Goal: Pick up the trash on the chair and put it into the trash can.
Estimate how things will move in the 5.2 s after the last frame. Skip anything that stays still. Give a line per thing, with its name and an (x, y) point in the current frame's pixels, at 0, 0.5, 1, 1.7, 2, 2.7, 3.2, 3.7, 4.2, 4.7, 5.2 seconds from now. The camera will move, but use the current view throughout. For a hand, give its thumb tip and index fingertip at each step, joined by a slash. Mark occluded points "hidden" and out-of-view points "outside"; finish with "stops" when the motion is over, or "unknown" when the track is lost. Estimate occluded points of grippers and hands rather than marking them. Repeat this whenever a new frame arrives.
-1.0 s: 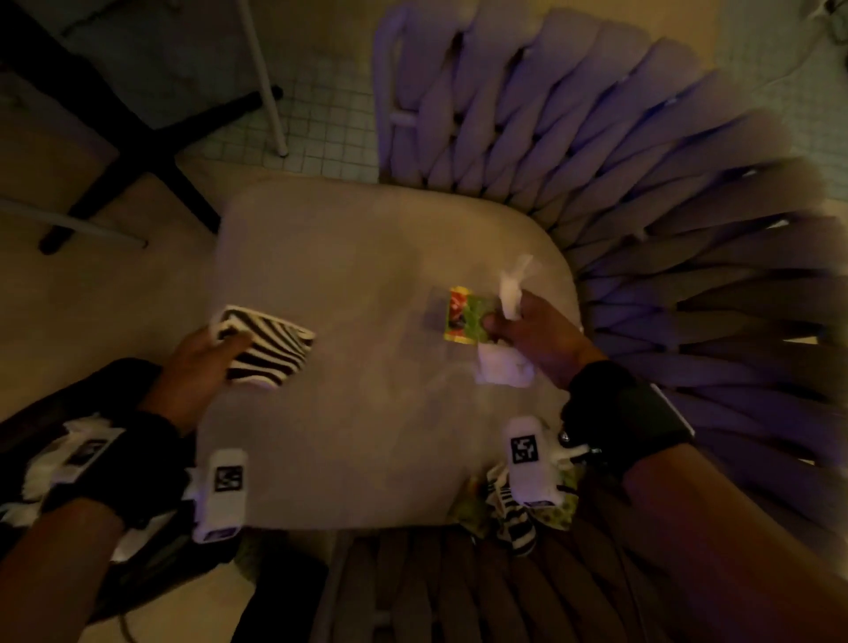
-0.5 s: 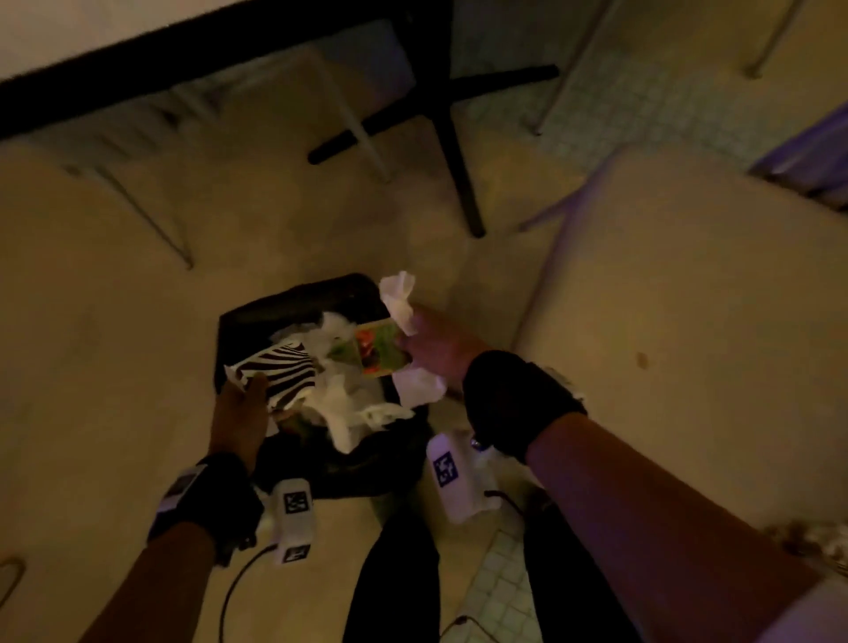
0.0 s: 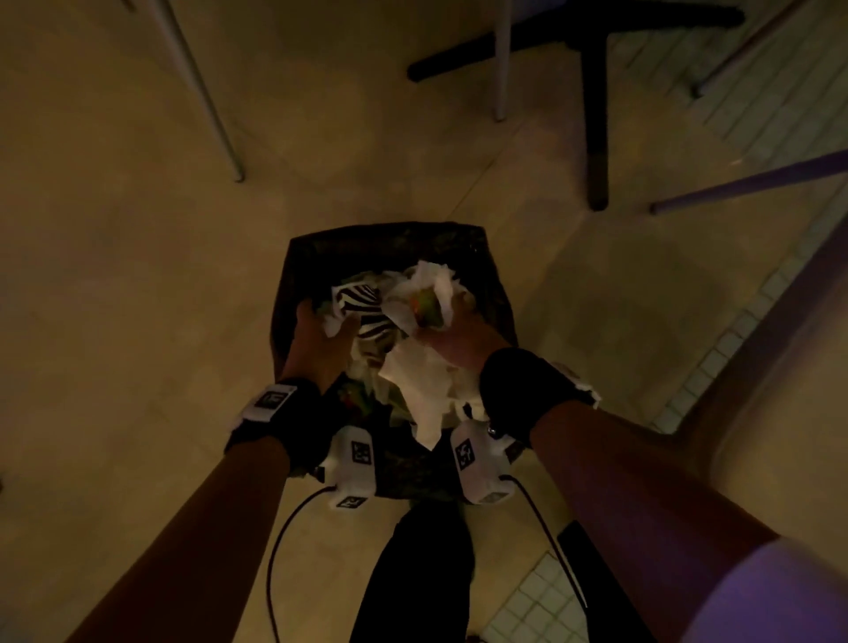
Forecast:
crumpled zebra-striped paper cup: outside outside outside outside outside outside outside outside (667, 369) (361, 364) (349, 350)
yellow dotted cup with scraps: outside outside outside outside outside outside outside outside outside (421, 399) (380, 380)
left hand: (354, 314)/(312, 295) (519, 353)/(490, 327) outside outside outside outside outside outside (625, 383)/(636, 400) (340, 391)/(340, 392) (360, 386)/(306, 341)
right hand: (407, 322)/(451, 291) (581, 362)/(563, 344) outside outside outside outside outside outside outside (402, 367)/(444, 325) (416, 334)/(445, 292)

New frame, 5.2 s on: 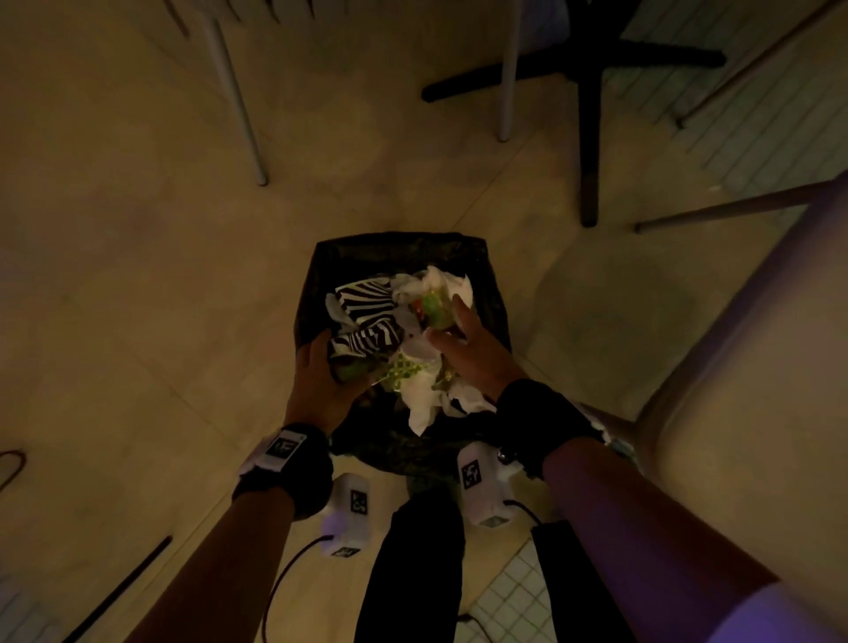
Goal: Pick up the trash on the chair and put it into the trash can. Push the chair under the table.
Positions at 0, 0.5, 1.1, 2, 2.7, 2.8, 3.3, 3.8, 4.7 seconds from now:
woven chair with beige cushion: (768, 404) (768, 404) (768, 404) (712, 363) (697, 387) (690, 386) (646, 338) (588, 263) (595, 272)
left hand: (377, 369)/(330, 329) (554, 639)/(536, 575) outside outside outside outside outside outside/(760, 590) outside
right hand: (428, 326)/(453, 292) outside unknown

